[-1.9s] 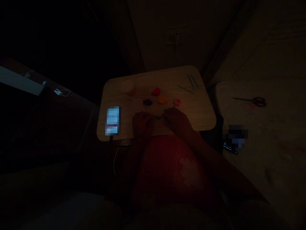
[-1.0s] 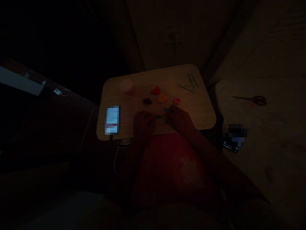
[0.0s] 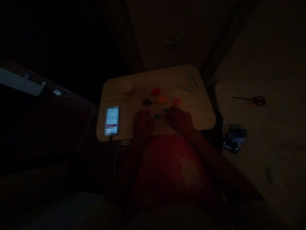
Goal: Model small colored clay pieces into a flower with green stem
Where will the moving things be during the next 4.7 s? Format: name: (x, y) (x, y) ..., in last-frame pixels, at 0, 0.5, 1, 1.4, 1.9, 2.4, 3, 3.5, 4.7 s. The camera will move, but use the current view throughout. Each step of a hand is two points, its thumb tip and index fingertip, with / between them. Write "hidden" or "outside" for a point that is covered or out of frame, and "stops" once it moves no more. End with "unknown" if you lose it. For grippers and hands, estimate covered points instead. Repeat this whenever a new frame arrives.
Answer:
left hand: (152, 118)/(151, 112) (154, 112)/(151, 110) (158, 121)/(158, 119) (152, 122)/(157, 119) (153, 124)/(158, 122) stops
right hand: (166, 116)/(165, 117) (169, 116)/(166, 116) (174, 120)/(171, 116) (168, 123)/(165, 120) (165, 124)/(163, 123) stops

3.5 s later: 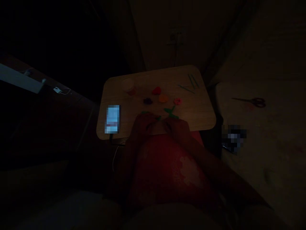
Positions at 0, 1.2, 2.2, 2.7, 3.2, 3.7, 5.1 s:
light blue plastic sculpting knife: (165, 119) (166, 120) (165, 119) (165, 118) (166, 119) (170, 117) (179, 116)
left hand: (153, 123)/(158, 121) (154, 124)/(159, 121) (154, 124)/(159, 120) (154, 124)/(160, 120) (154, 124)/(160, 120) (152, 120)/(157, 117) (156, 113)/(156, 113)
right hand: (165, 123)/(164, 123) (165, 123)/(165, 123) (165, 123)/(166, 124) (166, 122)/(166, 123) (167, 122)/(167, 123) (171, 118)/(169, 117) (179, 117)/(176, 114)

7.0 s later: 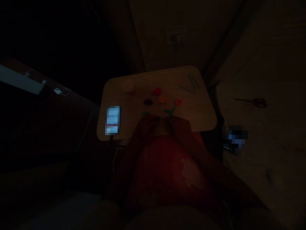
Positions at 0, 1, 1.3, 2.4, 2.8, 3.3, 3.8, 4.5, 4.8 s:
light blue plastic sculpting knife: (165, 119) (165, 120) (165, 120) (165, 121) (165, 122) (164, 123) (164, 124) (166, 121) (180, 117)
left hand: (155, 126)/(161, 122) (156, 126)/(161, 122) (156, 126)/(160, 122) (155, 126)/(159, 123) (155, 125)/(160, 123) (155, 125)/(159, 123) (154, 125)/(158, 124) (154, 119)/(156, 116) (156, 118)/(157, 114)
right hand: (166, 122)/(166, 121) (166, 123)/(166, 124) (165, 124)/(166, 124) (165, 124)/(164, 124) (165, 125)/(165, 126) (165, 126)/(165, 127) (164, 126)/(164, 127) (166, 123)/(164, 122) (181, 118)/(178, 116)

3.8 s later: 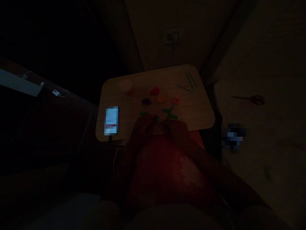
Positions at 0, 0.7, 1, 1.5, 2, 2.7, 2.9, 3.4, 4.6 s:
light blue plastic sculpting knife: (163, 123) (164, 120) (178, 116) (198, 112) (198, 112) (200, 114) (200, 114) (200, 114) hidden
small green clay leaf: (156, 119) (156, 120) (154, 119) (154, 119) (152, 118) (165, 111) (170, 108) (170, 109) (170, 111)
left hand: (153, 125)/(157, 123) (153, 118)/(155, 115) (155, 117)/(156, 114) (153, 116)/(156, 113) (154, 118)/(155, 118) (167, 110)/(167, 109) (170, 107)/(170, 107) (173, 110)/(172, 109) (173, 111)/(171, 110)
right hand: (163, 125)/(163, 126) (165, 123)/(163, 121) (179, 117)/(176, 115) (201, 112)/(201, 113) (200, 112)/(201, 109) (175, 113)/(175, 114) stops

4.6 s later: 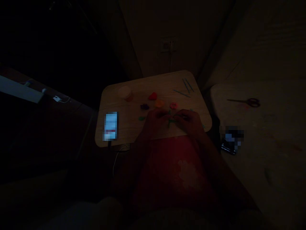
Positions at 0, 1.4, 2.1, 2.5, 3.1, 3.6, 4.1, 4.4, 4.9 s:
small green clay leaf: (168, 116) (169, 118) hidden hidden hidden hidden hidden hidden (166, 109)
left hand: (171, 115)/(169, 114) (173, 117)/(169, 118) (172, 119)/(172, 117) (172, 120)/(172, 119) (171, 119)/(170, 119) (172, 116)/(171, 118) (174, 118)/(171, 117) (173, 117)/(171, 117) (164, 111)/(162, 110)

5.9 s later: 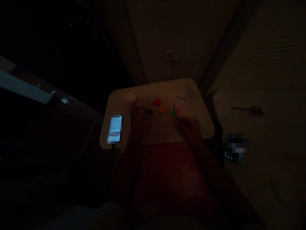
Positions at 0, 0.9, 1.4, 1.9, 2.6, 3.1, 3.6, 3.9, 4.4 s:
small green clay leaf: (174, 107) (177, 106) (173, 115) (172, 119) stops
green clay stem with leaves: (175, 113) (177, 113) (175, 120) (174, 123) stops
dark purple clay piece: (149, 112) (161, 119) stops
left hand: (147, 114)/(147, 110) (164, 124)/(164, 119) (162, 124)/(163, 121) (148, 123)/(148, 117) (162, 127)/(163, 129) (168, 129)/(166, 137) (156, 122)/(156, 127) (147, 119)/(149, 118) (147, 119)/(148, 116)
right hand: (175, 122)/(176, 121) (176, 122)/(177, 121) (179, 126)/(180, 126) (181, 125)/(182, 126) (164, 133)/(161, 125) (166, 132)/(166, 135) (185, 123)/(181, 124) (178, 125)/(176, 126) (178, 126)/(176, 132)

